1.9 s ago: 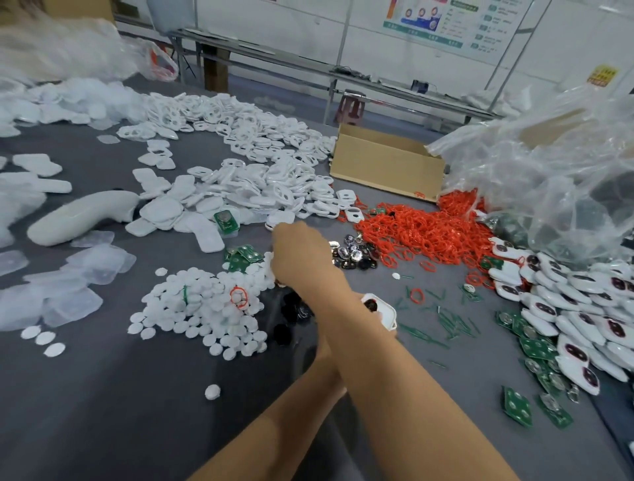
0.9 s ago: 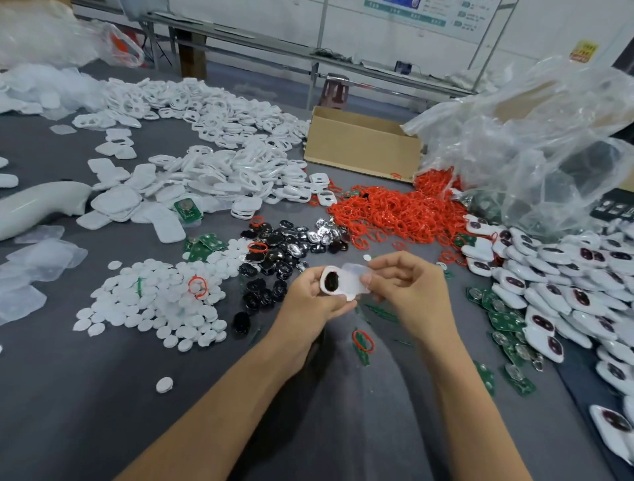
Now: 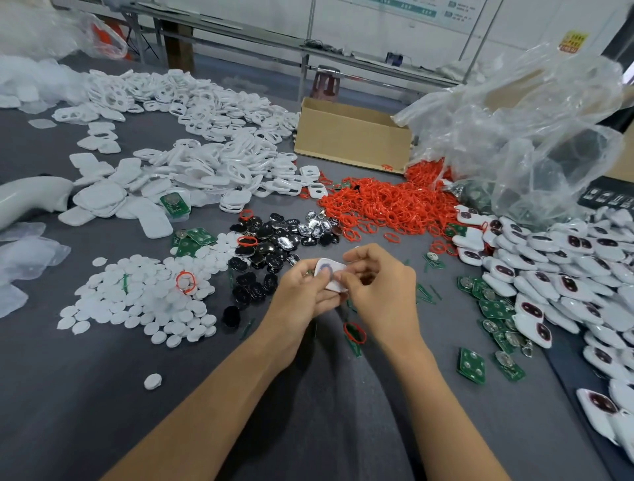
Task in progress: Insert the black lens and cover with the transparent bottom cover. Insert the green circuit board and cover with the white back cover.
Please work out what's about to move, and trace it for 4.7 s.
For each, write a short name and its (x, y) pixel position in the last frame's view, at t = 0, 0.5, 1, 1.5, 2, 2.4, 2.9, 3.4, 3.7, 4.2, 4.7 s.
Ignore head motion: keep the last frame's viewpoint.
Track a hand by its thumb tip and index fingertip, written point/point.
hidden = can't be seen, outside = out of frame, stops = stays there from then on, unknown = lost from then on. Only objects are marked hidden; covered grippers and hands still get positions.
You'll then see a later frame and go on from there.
white casing with black lens: (331, 275) (317, 270) (322, 274) stops
transparent bottom cover: (331, 274) (317, 269) (321, 273) (322, 273) (322, 274) (322, 274) (324, 274) (323, 274) (324, 274) (324, 276) hidden
green circuit board: (467, 285) (467, 285) (465, 286) (389, 263) (378, 266) (372, 263) (392, 277) (378, 290) (375, 291) (338, 267) (326, 276)
left hand: (332, 271)/(338, 266) (320, 271)/(323, 262) (324, 276)/(324, 267) (325, 279)/(326, 266) (323, 278)/(326, 265) (324, 278)/(326, 265) (332, 285)/(327, 267) (333, 286)/(327, 266) (338, 298)/(328, 266) (343, 298)/(337, 269) (338, 298)/(334, 269)
right hand: (340, 273)/(342, 261) (340, 265)/(341, 235) (467, 293)/(462, 279) (397, 259)/(387, 241) (376, 275)/(375, 257) (376, 273)/(375, 253) (393, 282)/(382, 265) (382, 296)/(381, 287) (382, 291)/(381, 287) (353, 270)/(349, 265) (340, 280)/(338, 271)

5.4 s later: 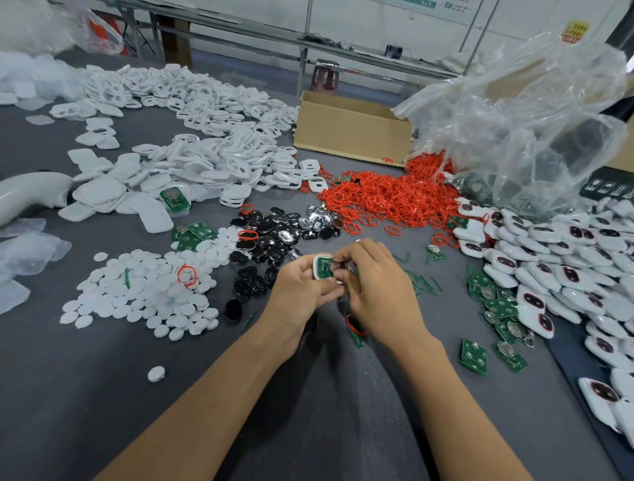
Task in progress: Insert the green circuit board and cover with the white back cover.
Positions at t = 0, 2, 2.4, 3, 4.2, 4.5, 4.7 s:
white casing with black lens: (327, 269) hidden (311, 268) (327, 268) stops
white back cover: hidden (200, 197) (319, 247) (368, 255) (373, 287) (377, 259) (352, 258)
right hand: (341, 271)/(339, 264) (203, 208)/(202, 185) (323, 256)/(322, 232) (367, 249)/(368, 234) (361, 294)/(375, 288) (368, 267)/(375, 249) (347, 269)/(347, 244)

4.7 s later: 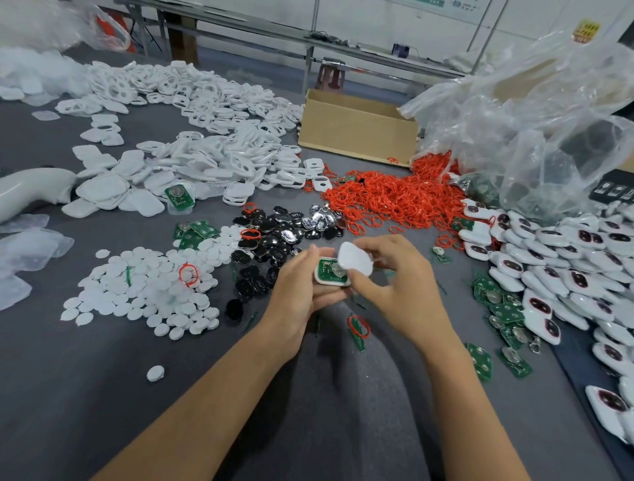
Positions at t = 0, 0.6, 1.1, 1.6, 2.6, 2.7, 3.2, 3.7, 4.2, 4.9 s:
white back cover: (355, 259) (337, 277) (331, 279) (334, 279) (329, 269) (330, 270) (331, 271) (333, 277) (330, 271) (331, 272)
left hand: (315, 249)/(341, 254) (325, 259)/(346, 267) (319, 262)/(341, 265) (322, 266)/(340, 268) (316, 261)/(336, 260) (316, 262)/(337, 261) (318, 264)/(339, 262) (325, 260)/(343, 266) (330, 273)/(340, 267) (325, 260)/(342, 258)
right hand: (350, 270)/(351, 245) (331, 290)/(328, 258) (334, 270)/(326, 255) (338, 267)/(321, 266) (329, 280)/(325, 257) (329, 278)/(324, 257) (330, 279)/(324, 261) (331, 287)/(325, 259) (331, 285)/(322, 261) (341, 260)/(321, 268)

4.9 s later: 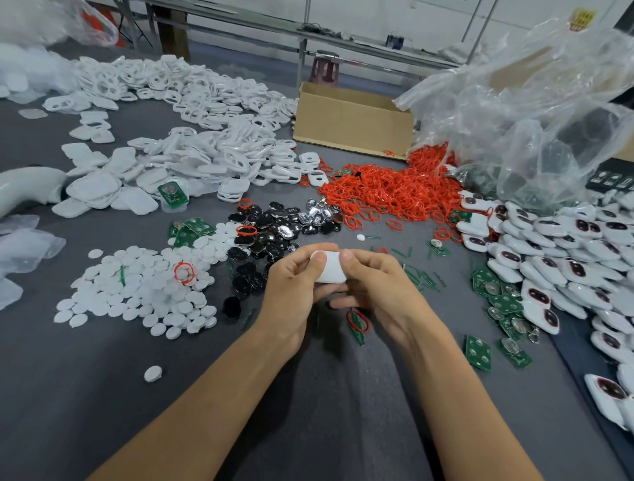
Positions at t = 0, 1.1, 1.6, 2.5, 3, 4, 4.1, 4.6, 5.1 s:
white casing with black lens: (329, 271) (326, 270) (327, 249) (346, 261) (334, 254) (333, 255) (322, 270) (336, 252) (331, 259)
white back cover: (329, 267) (327, 266) hidden hidden hidden (337, 255) (326, 269) hidden hidden
left hand: (323, 255)/(340, 252) (319, 255)/(332, 251) (327, 259)/(331, 234) (337, 273)/(347, 244) (320, 258)/(326, 252) (275, 240)/(295, 238) (275, 240)/(295, 238) (289, 250)/(310, 240) (300, 262)/(318, 248)
right hand: (339, 255)/(319, 263) (327, 272)/(318, 267) (352, 267)/(328, 238) (344, 276)/(342, 255) (326, 262)/(332, 233) (313, 265)/(325, 244) (307, 269)/(319, 251) (333, 262)/(335, 237) (333, 268)/(323, 247)

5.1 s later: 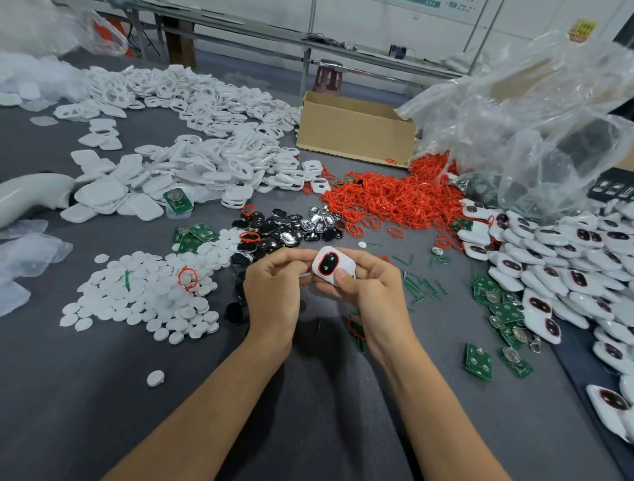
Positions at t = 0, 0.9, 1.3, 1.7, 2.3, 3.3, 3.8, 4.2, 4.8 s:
white casing with black lens: (333, 266) (324, 267) (311, 275) (294, 282) (301, 280) (298, 279) (290, 280) (300, 274) (309, 275)
white back cover: hidden (322, 264) (309, 271) (290, 281) (298, 277) (295, 277) (286, 277) (294, 276) (306, 274)
left hand: (302, 269)/(320, 256) (273, 237)/(295, 240) (269, 234)/(293, 239) (264, 230)/(293, 239) (263, 233)/(296, 242) (261, 233)/(294, 243) (267, 232)/(298, 243) (261, 234)/(293, 242) (257, 233)/(290, 241)
right hand: (334, 275)/(324, 255) (309, 278)/(322, 260) (293, 279)/(308, 262) (278, 292)/(298, 266) (280, 290)/(301, 270) (284, 284)/(305, 265) (277, 292)/(290, 269) (288, 285)/(293, 249) (286, 292)/(304, 261)

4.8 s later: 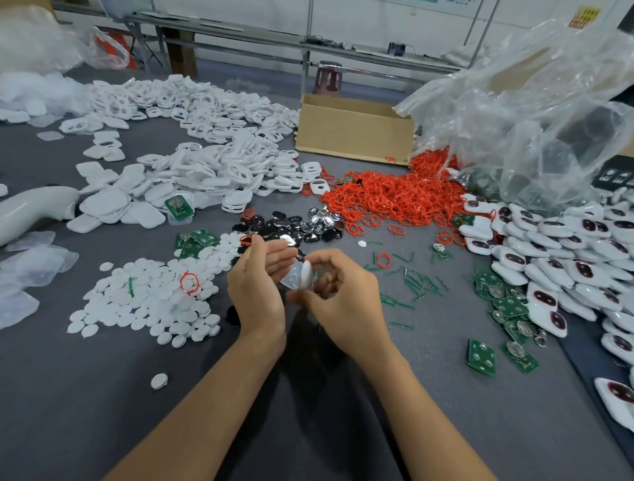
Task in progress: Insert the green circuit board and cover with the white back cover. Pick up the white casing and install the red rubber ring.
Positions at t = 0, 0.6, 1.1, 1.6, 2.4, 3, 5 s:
white casing with black lens: (307, 276) (295, 287) (314, 261) (320, 267) (325, 265) hidden hidden
white back cover: (304, 275) (294, 286) hidden hidden hidden hidden hidden
left hand: (255, 236)/(289, 243) (250, 237)/(285, 244) (253, 235)/(293, 244) (261, 235)/(303, 254) (261, 235)/(299, 251) (301, 243)/(322, 263) (360, 277)/(363, 293)
right hand: (285, 293)/(302, 262) (280, 295)/(292, 268) (316, 267)/(324, 251) (321, 274)/(312, 258) (328, 271)/(321, 254) (445, 246)/(474, 211) (276, 190)/(286, 200)

